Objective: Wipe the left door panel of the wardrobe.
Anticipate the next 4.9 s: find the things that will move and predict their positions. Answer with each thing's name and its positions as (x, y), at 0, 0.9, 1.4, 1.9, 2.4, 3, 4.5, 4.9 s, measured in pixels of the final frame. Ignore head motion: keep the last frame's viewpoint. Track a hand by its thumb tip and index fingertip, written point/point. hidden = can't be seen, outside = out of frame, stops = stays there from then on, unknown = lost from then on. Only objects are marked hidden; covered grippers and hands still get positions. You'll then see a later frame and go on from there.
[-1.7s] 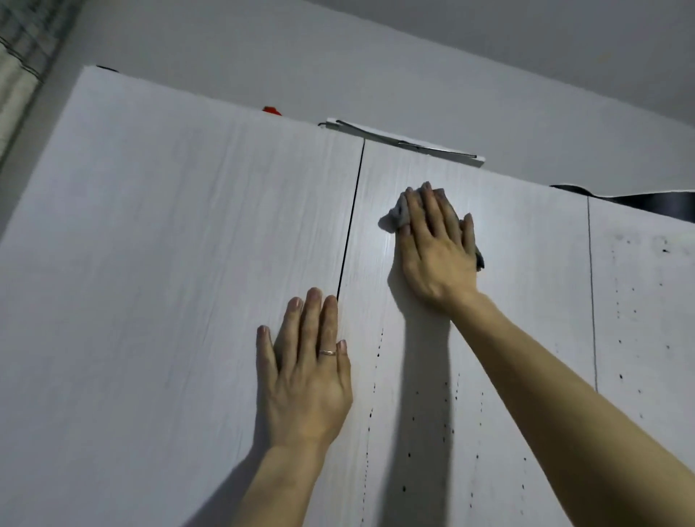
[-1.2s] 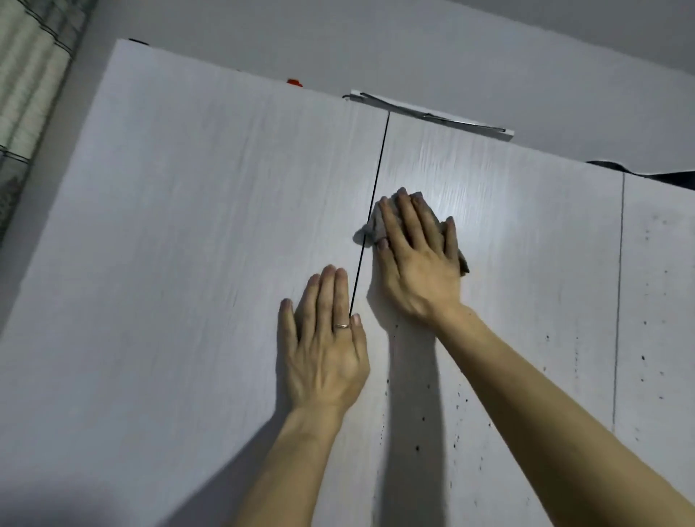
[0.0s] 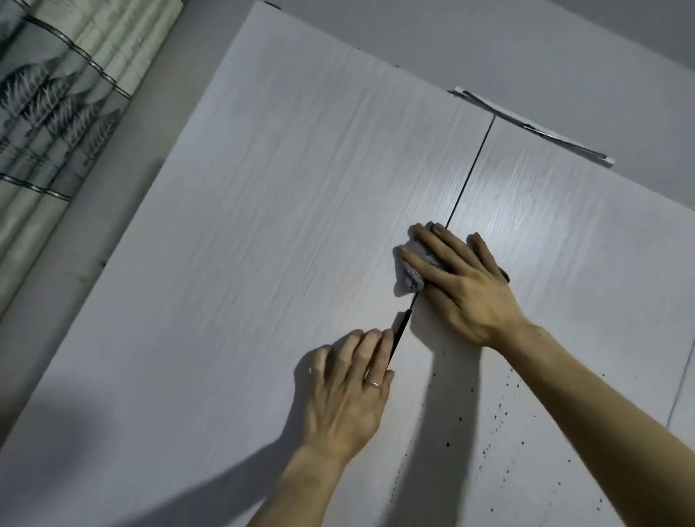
grey cleaning cloth: (432, 259) (529, 280) (554, 295) (542, 393) (548, 456) (586, 457) (519, 502) (493, 474)
left hand: (382, 372)/(383, 331) (402, 344)/(417, 297) (403, 306)/(430, 261) (370, 345)/(427, 291) (384, 376)/(401, 332) (380, 372)/(392, 328) (357, 414)/(365, 368) (352, 413)/(366, 369)
right hand: (430, 280)/(407, 246) (505, 289)/(529, 252) (530, 309)/(534, 268) (520, 415)/(510, 370) (522, 482)/(517, 433) (555, 466)/(570, 423) (488, 521)/(496, 473) (464, 498)/(471, 450)

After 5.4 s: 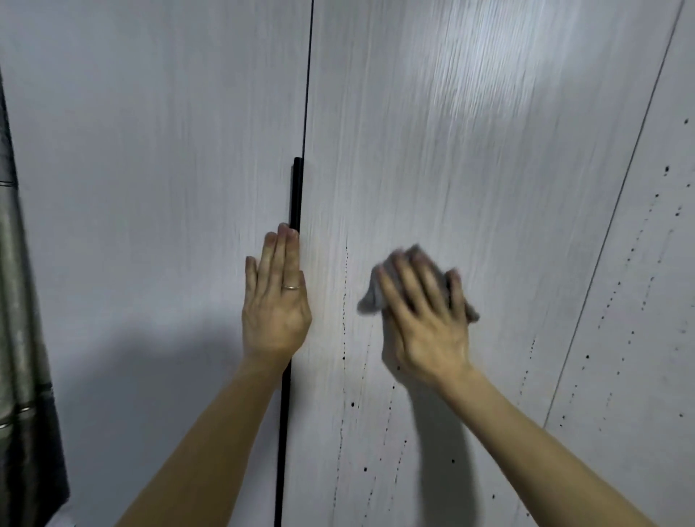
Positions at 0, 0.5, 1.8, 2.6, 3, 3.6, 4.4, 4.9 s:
grey cleaning cloth: (413, 283) (374, 293) (301, 308) (239, 248) (285, 276) (279, 413) (386, 339) (393, 340)
left hand: (286, 276)/(281, 233) (296, 297)/(291, 250) (269, 353)/(271, 316) (230, 239)/(228, 209) (272, 282)/(273, 259) (282, 385)/(286, 358) (304, 281)/(295, 233) (307, 280)/(301, 235)
right hand: (392, 305)/(389, 262) (357, 315)/(350, 273) (290, 303)/(294, 272) (309, 263)/(295, 253) (338, 247)/(337, 227) (280, 383)/(285, 355) (375, 358)/(375, 331) (379, 350)/(383, 324)

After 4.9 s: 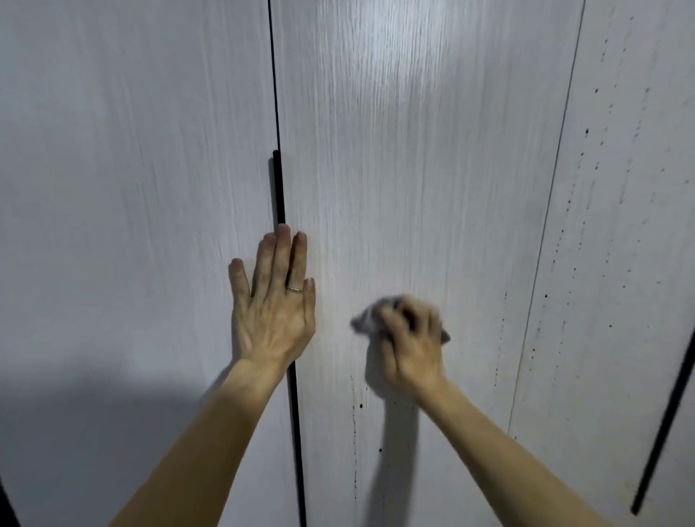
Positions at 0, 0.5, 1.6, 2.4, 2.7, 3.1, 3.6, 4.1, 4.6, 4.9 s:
grey cleaning cloth: (393, 318) (445, 282) (495, 284) (443, 312) (423, 270) (408, 274) (374, 296) (351, 297) (328, 305) (347, 391)
left hand: (303, 277)/(290, 232) (309, 279)/(292, 234) (354, 296)/(314, 258) (312, 338)/(298, 290) (291, 363)/(279, 325) (285, 367)/(277, 330) (293, 406)/(283, 370) (295, 414)/(283, 373) stops
right hand: (382, 331)/(381, 305) (440, 287)/(439, 267) (493, 297)/(485, 275) (437, 328)/(426, 299) (408, 283)/(411, 252) (399, 283)/(391, 261) (366, 307)/(369, 290) (345, 313)/(344, 292) (323, 317)/(320, 300) (339, 399)/(340, 381)

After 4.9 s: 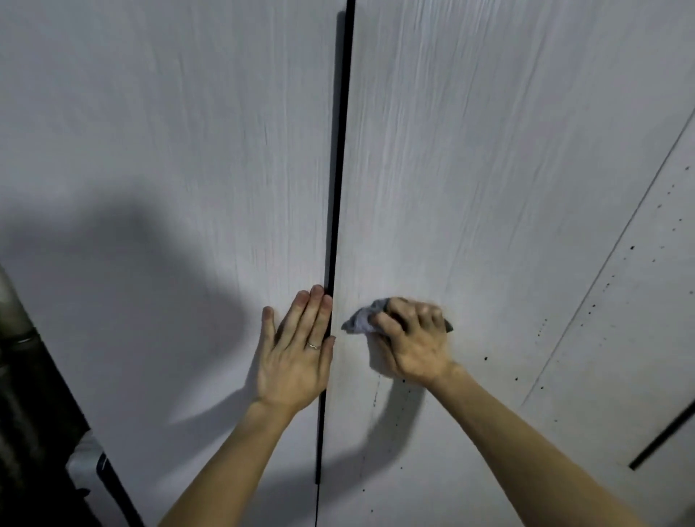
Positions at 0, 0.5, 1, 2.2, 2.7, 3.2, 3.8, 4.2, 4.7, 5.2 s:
grey cleaning cloth: (383, 317) (478, 288) (549, 271) (406, 360) (384, 357) (399, 317) (429, 375) (389, 414) (466, 420) (482, 405)
left hand: (328, 335)/(320, 292) (355, 327)/(317, 292) (361, 325)/(320, 292) (346, 336)/(320, 301) (336, 336)/(321, 307) (325, 372)/(316, 343) (315, 400)/(313, 392) (314, 401)/(311, 394) (314, 406)/(316, 401) (314, 401)/(317, 396)
right hand: (374, 324)/(377, 306) (471, 293)/(479, 280) (548, 276)/(555, 266) (400, 367)/(401, 351) (379, 364)/(377, 349) (391, 331)/(394, 310) (429, 381)/(429, 368) (382, 422)/(384, 407) (463, 429)/(466, 413) (487, 412)/(487, 394)

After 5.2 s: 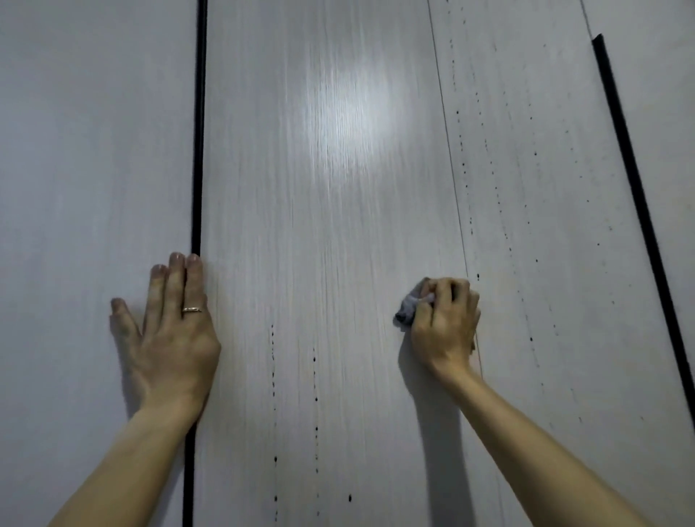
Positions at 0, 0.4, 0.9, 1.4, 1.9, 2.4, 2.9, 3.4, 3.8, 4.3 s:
grey cleaning cloth: (421, 305) (365, 251) (301, 266) (252, 293) (211, 251) (166, 409) (254, 371) (267, 507) (282, 462) (384, 482)
left hand: (185, 312)/(180, 257) (201, 338)/(183, 294) (201, 364)/(184, 315) (199, 388)/(186, 342) (192, 402)/(179, 357) outside/(41, 501) (162, 506)/(149, 434) (191, 501)/(183, 435) (192, 498)/(182, 434) (243, 487)/(210, 425)
right hand: (425, 299)/(425, 297) (365, 246)/(373, 235) (297, 265)/(308, 253) (245, 292)/(259, 279) (213, 246)/(202, 228) (180, 428)/(155, 407) (273, 387)/(245, 365) outside/(236, 509) (267, 495)/(263, 442) (373, 489)/(379, 462)

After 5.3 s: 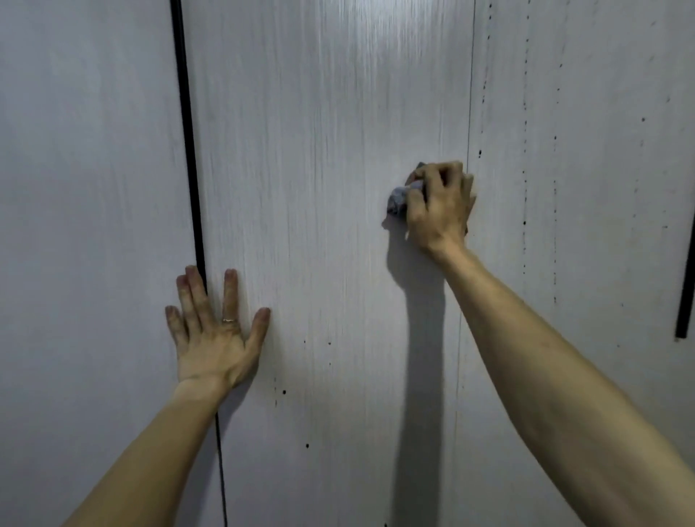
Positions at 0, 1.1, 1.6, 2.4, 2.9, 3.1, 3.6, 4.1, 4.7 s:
grey cleaning cloth: (412, 196) (358, 290) (320, 282) (295, 353) (270, 374) (266, 364) (274, 391) (305, 476) (284, 429)
left hand: (265, 314)/(224, 272) (263, 312)/(224, 271) (259, 310)/(218, 269) (218, 389)/(203, 347) (222, 389)/(204, 347) (219, 392)/(202, 347) (217, 391)/(200, 349) (245, 469)/(233, 430) (234, 483)/(224, 435)
right hand: (412, 189)/(417, 183) (346, 296)/(352, 279) (305, 298)/(309, 277) (290, 364)/(299, 339) (261, 389)/(268, 365) (254, 385)/(258, 358) (262, 411)/(266, 386) (295, 496)/(296, 466) (272, 446)/(275, 415)

